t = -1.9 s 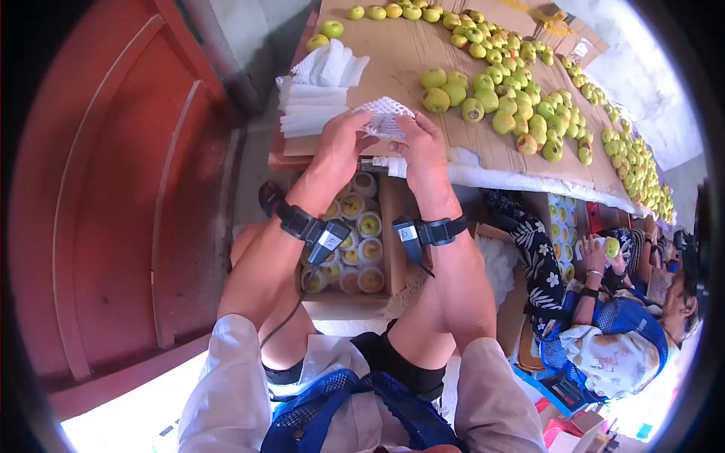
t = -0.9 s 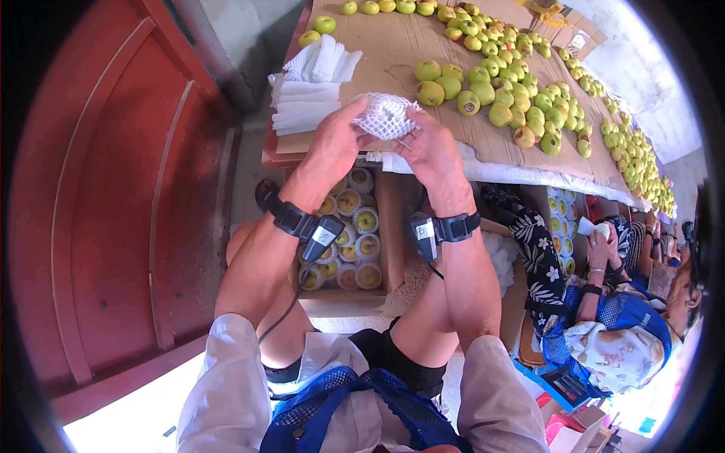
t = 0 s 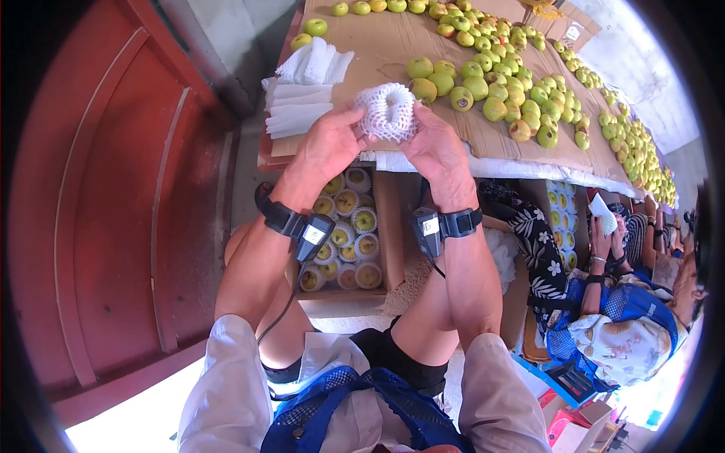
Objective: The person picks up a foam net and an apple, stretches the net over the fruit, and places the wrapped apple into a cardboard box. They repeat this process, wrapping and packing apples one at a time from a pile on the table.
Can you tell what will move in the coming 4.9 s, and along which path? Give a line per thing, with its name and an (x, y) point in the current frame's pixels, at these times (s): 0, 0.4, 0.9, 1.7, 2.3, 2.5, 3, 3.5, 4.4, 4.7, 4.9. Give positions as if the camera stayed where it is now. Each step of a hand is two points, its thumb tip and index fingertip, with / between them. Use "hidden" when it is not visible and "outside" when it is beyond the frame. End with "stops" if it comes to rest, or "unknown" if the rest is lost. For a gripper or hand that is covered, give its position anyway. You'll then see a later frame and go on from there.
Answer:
white foam net sleeve: (386, 111) (384, 115) (383, 119) (383, 117) (368, 111) (365, 107) (367, 106) (383, 110) (354, 105) (347, 99) (345, 96)
left hand: (361, 106)/(372, 98) (363, 109)/(374, 105) (368, 115)/(374, 110) (367, 119)/(373, 112) (360, 103)/(365, 85) (357, 99)/(360, 81) (357, 99)/(359, 82) (364, 113)/(370, 94) (334, 96)/(340, 85) (322, 92)/(329, 80) (315, 90)/(325, 78)
right hand: (420, 102)/(404, 97) (412, 104)/(392, 98) (398, 111)/(394, 107) (395, 108)/(396, 102) (415, 98)/(403, 95) (405, 106)/(393, 104) (399, 108)/(387, 104) (410, 107)/(402, 101) (423, 99)/(439, 95) (410, 95)/(440, 83) (407, 97)/(433, 82)

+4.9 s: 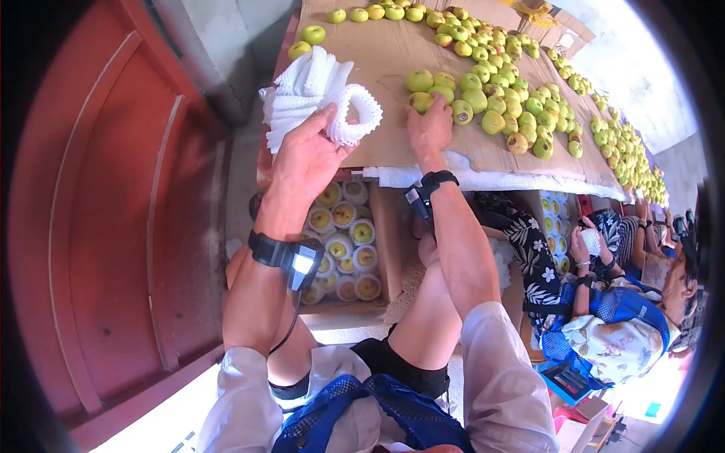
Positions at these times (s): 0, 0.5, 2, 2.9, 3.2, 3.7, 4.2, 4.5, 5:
white foam net sleeve: (355, 114) (326, 104) (338, 102) (381, 128) (394, 130) (391, 134) stops
green apple: (421, 102) (410, 100) (384, 138) (386, 130) (399, 132) (396, 135) stops
left hand: (324, 108)/(333, 94) (298, 99)/(311, 85) (313, 95)/(322, 78) (362, 116)/(380, 104) (376, 125)/(390, 118) (371, 118)/(375, 121) (366, 120)/(365, 130) (362, 124)/(359, 133) (364, 120)/(373, 129)
right hand: (409, 111)/(435, 96) (396, 123)/(424, 88) (374, 155)/(396, 122) (418, 110)/(390, 115) (428, 112)/(407, 110) (414, 123)/(412, 127) (403, 119)/(409, 126) (404, 118)/(407, 128) (413, 114)/(414, 121)

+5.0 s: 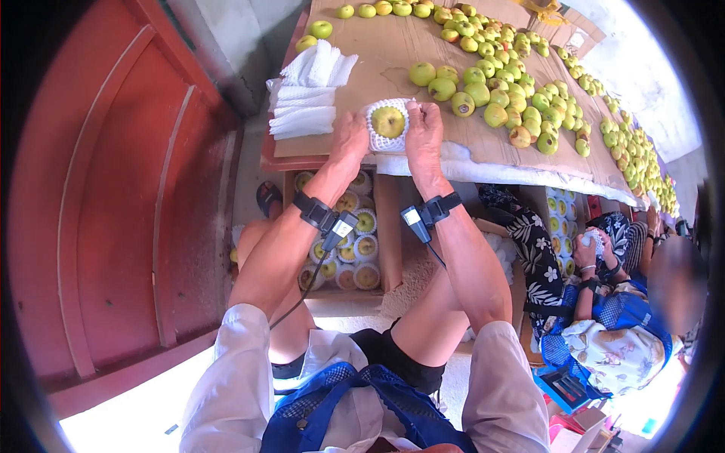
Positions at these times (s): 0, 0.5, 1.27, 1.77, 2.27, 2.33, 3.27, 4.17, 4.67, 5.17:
white foam net sleeve: (387, 125) (388, 121) (378, 127) (357, 170) (339, 197) (338, 200) (332, 274) (339, 274) (342, 257) (341, 253)
green apple: (387, 122) (388, 118) (377, 123) (362, 165) (346, 194) (345, 197) (334, 272) (341, 273) (345, 256) (343, 253)
left hand: (361, 108)/(370, 118) (365, 114)/(377, 124) (357, 105)/(371, 109) (348, 136)/(357, 139) (339, 171)/(334, 173) (338, 176)/(329, 178) (309, 232)/(311, 230) (342, 236)/(346, 224) (340, 227)/(347, 216) (341, 228)/(350, 212)
right hand: (409, 103)/(411, 110) (416, 99)/(411, 104) (411, 116)/(409, 111) (350, 184)/(367, 144) (323, 212)/(347, 177) (324, 216)/(347, 181) (333, 284)/(338, 257) (340, 286)/(345, 258) (343, 269)/(353, 247) (340, 265)/(348, 241)

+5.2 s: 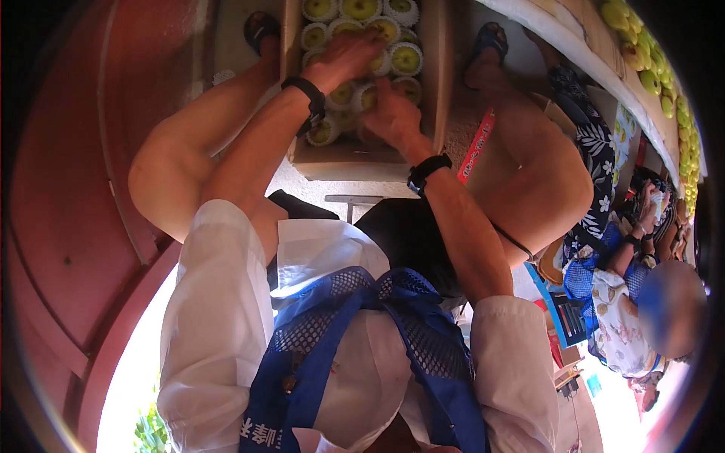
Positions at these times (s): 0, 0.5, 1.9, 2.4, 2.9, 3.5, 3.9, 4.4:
green apple: (369, 99) (376, 93) (377, 84) (371, 87) (359, 94) (361, 92) (363, 94) (367, 96)
left hand: (365, 63)/(381, 42) (363, 60)/(377, 43) (335, 102)/(353, 76) (326, 96)/(345, 83) (322, 98)/(344, 83) (333, 93)/(345, 79) (320, 96)/(346, 77) (337, 60)/(333, 51)
right hand: (363, 116)/(377, 81) (373, 115)/(371, 77) (372, 102)/(375, 69) (374, 100)/(373, 69) (368, 101)/(361, 75) (372, 99)/(372, 78) (376, 104)/(373, 80) (384, 97)/(397, 74)

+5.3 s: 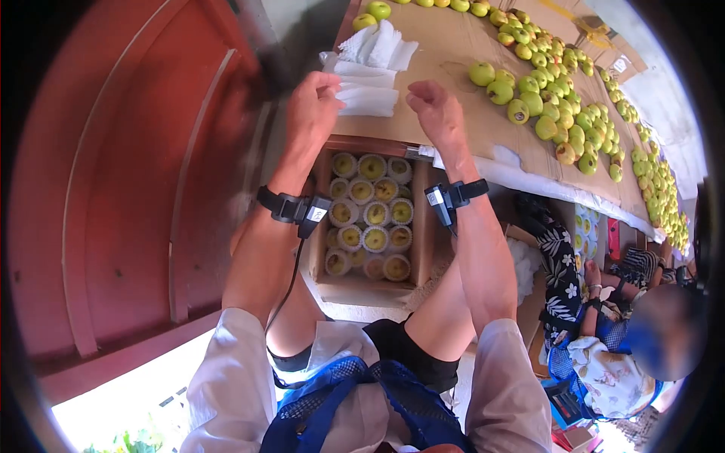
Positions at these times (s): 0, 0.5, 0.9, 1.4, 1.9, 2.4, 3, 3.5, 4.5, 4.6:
white foam net sleeve: (367, 108) (364, 105) (381, 90) (416, 69) (438, 76) (445, 83) (430, 95) (439, 110) (448, 106) (452, 107)
left hand: (334, 91)/(339, 86) (332, 100)/(338, 99) (343, 91)/(348, 86) (358, 104)/(358, 94) (364, 98)/(367, 93) (373, 109)/(377, 105) (422, 101)/(423, 97) (433, 108)/(429, 103) (428, 109)/(425, 94) (428, 108)/(431, 93)
right hand: (410, 96)/(412, 88) (384, 98)/(387, 91) (401, 93)/(404, 91) (428, 84)/(427, 85) (450, 95)/(447, 96) (455, 102)/(452, 101) (446, 114)/(441, 114) (448, 118)/(447, 116) (466, 113)/(461, 114) (467, 113)/(460, 115)

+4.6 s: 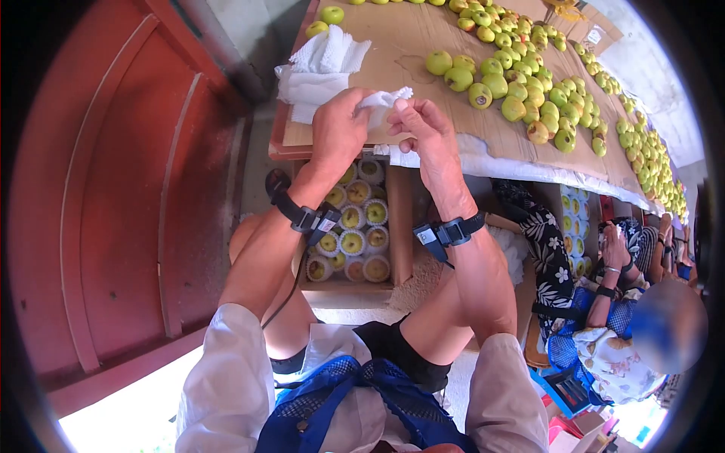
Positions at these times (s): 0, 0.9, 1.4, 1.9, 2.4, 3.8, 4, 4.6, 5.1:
white foam net sleeve: (383, 104) (411, 97) (393, 104) (389, 111) (385, 108) (402, 112) (401, 114) (406, 116) (410, 122)
left hand: (368, 109)/(369, 93) (399, 125)/(400, 92) (379, 108)/(386, 96) (371, 98)/(387, 97) (362, 92)/(380, 88) (381, 100)/(395, 98) (382, 102)/(393, 100) (387, 108)/(388, 107) (402, 124)/(394, 120)
right hand: (402, 107)/(399, 110) (408, 120)/(414, 101) (407, 111)/(403, 106) (416, 109)/(405, 110) (422, 108)/(404, 107) (431, 108)/(415, 104) (427, 115)/(416, 110) (427, 112)/(421, 117) (428, 111)/(425, 112)

